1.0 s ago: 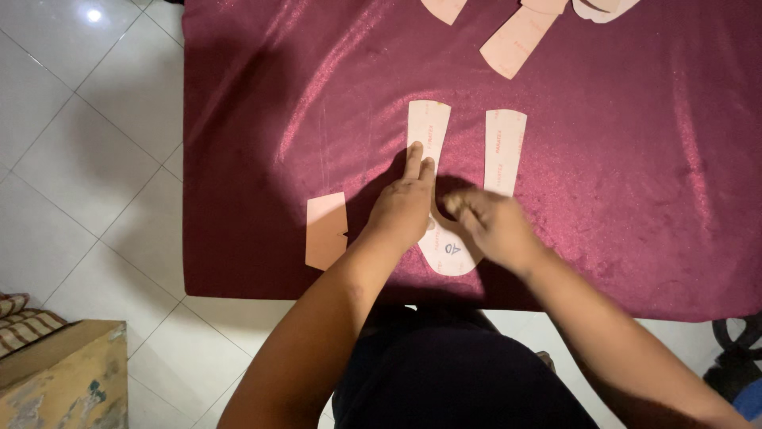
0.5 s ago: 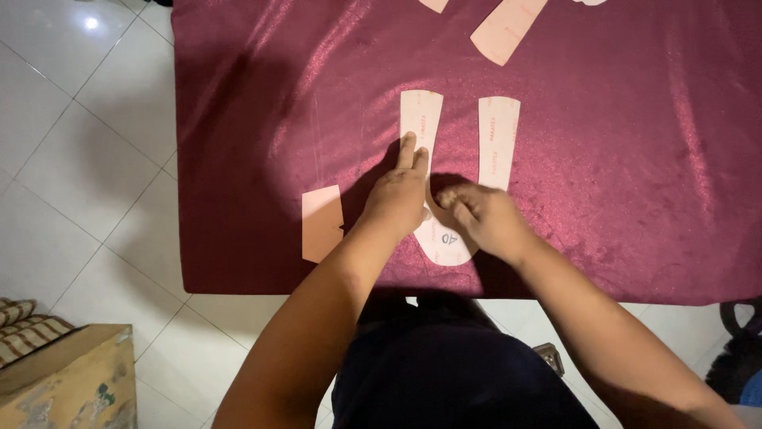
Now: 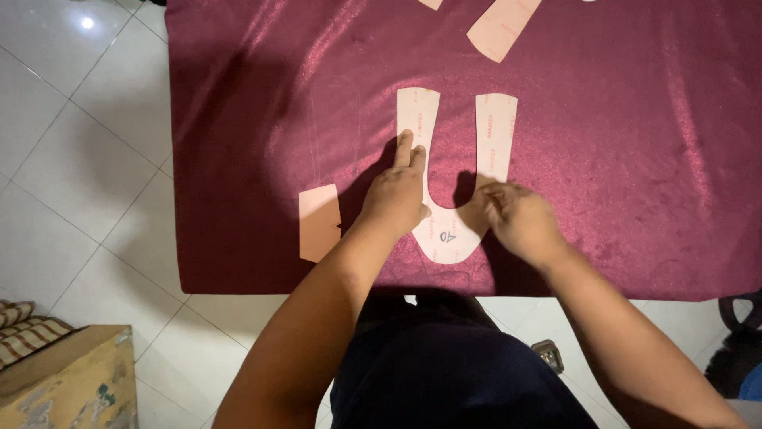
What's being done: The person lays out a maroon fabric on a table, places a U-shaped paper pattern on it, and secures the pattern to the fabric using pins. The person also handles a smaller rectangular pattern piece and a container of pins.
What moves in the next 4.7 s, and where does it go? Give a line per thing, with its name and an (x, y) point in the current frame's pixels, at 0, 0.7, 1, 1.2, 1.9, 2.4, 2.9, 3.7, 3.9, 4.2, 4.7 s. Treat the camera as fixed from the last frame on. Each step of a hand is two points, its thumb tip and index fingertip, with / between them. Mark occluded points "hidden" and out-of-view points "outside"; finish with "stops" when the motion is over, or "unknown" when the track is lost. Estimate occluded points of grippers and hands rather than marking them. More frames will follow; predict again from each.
thin metal pin: (495, 198) (511, 181) (505, 193) (485, 217) hidden hidden hidden (501, 85) (503, 86) (505, 91) (507, 93)
left hand: (417, 214)/(417, 147) (419, 214)/(417, 147) (418, 215)/(417, 149) (418, 214)/(418, 147) (409, 189)/(416, 146) (433, 185)/(442, 144) (427, 202)/(475, 155) (434, 191)/(474, 139) (439, 187)/(475, 137) (436, 188)/(477, 139) (441, 182)/(478, 137)
right hand: (482, 203)/(482, 193) (493, 189)/(492, 184) (494, 197)/(495, 192) (474, 217)/(474, 210) (491, 175)/(493, 170) (492, 160)/(492, 153) (492, 123)/(490, 117) (490, 92)/(490, 88) (490, 92)/(490, 86) (491, 95)/(492, 87) (498, 96)/(497, 88)

